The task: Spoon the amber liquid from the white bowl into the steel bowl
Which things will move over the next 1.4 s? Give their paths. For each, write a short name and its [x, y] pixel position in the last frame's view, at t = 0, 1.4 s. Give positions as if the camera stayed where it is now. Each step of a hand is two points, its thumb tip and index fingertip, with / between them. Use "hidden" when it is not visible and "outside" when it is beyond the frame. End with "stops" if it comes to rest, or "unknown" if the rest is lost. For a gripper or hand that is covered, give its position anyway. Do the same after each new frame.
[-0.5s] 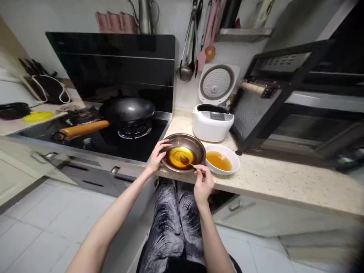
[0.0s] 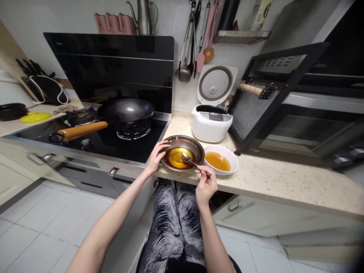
metal spoon: [194, 163] [222, 164]
right hand: [204, 170]/[200, 170] [228, 172]/[225, 170]

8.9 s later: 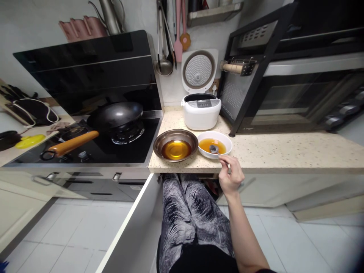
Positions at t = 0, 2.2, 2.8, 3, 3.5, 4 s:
metal spoon: [219, 155] [224, 148] [214, 146] [198, 148] [191, 152] [189, 153]
right hand: [222, 161]/[218, 158] [229, 155]/[228, 153] [222, 153]/[220, 152] [205, 153]/[203, 153] [195, 155]/[192, 154] [195, 156]/[192, 156]

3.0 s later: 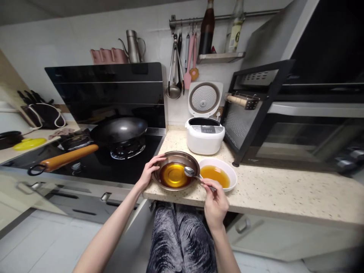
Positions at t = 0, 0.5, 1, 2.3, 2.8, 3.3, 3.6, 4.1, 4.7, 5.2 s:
metal spoon: [198, 178] [190, 180] [188, 182] [193, 178] [211, 175] [216, 180] [212, 179] [202, 179] [188, 182] [186, 183]
right hand: [207, 185]/[204, 185] [195, 185]/[192, 184] [194, 186]/[191, 186] [207, 184]/[203, 186] [226, 184]/[222, 185] [220, 190]/[216, 187] [214, 192]/[207, 186] [214, 194]/[210, 191] [195, 189]/[191, 188] [194, 189]/[190, 189]

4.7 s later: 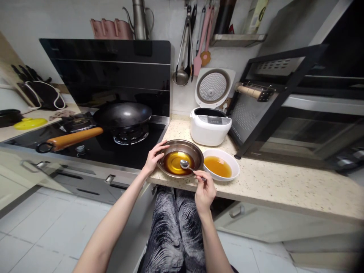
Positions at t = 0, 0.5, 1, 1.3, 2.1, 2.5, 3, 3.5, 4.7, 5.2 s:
metal spoon: [192, 170] [190, 171] [190, 170] [195, 168] [213, 165] [222, 166] [219, 167] [221, 167] [191, 171] [192, 170]
right hand: [199, 176]/[195, 175] [198, 176]/[194, 176] [200, 175]/[197, 175] [207, 175]/[203, 176] [226, 172]/[223, 172] [232, 176]/[229, 175] [216, 178]/[212, 174] [225, 179]/[222, 176] [199, 175]/[195, 175] [204, 175]/[200, 176]

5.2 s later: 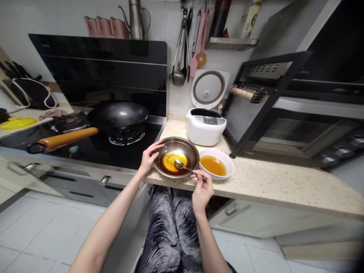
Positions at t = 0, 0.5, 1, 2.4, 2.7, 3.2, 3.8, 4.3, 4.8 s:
metal spoon: [189, 169] [195, 167] [209, 163] [203, 166] [190, 168] [188, 169] [187, 169] [193, 167] [204, 164]
right hand: [200, 174]/[196, 175] [208, 174]/[205, 174] [223, 171]/[220, 171] [210, 182]/[206, 179] [197, 176]/[193, 176] [195, 174]/[191, 174] [195, 173]/[191, 173] [204, 173]/[200, 174] [219, 173]/[216, 173]

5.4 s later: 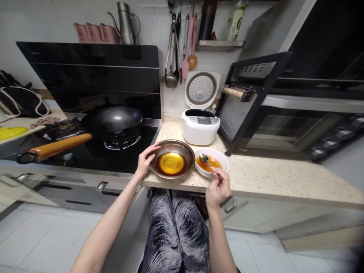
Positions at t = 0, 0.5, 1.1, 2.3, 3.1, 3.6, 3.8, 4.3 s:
metal spoon: [210, 165] [206, 165] [192, 167] [182, 171] [191, 167] [200, 164] [208, 162] [208, 167]
right hand: [215, 173]/[212, 172] [206, 176]/[200, 171] [202, 177]/[198, 177] [190, 174]/[186, 174] [204, 172]/[200, 172] [214, 170]/[211, 170] [223, 170]/[219, 169] [214, 173]/[210, 171]

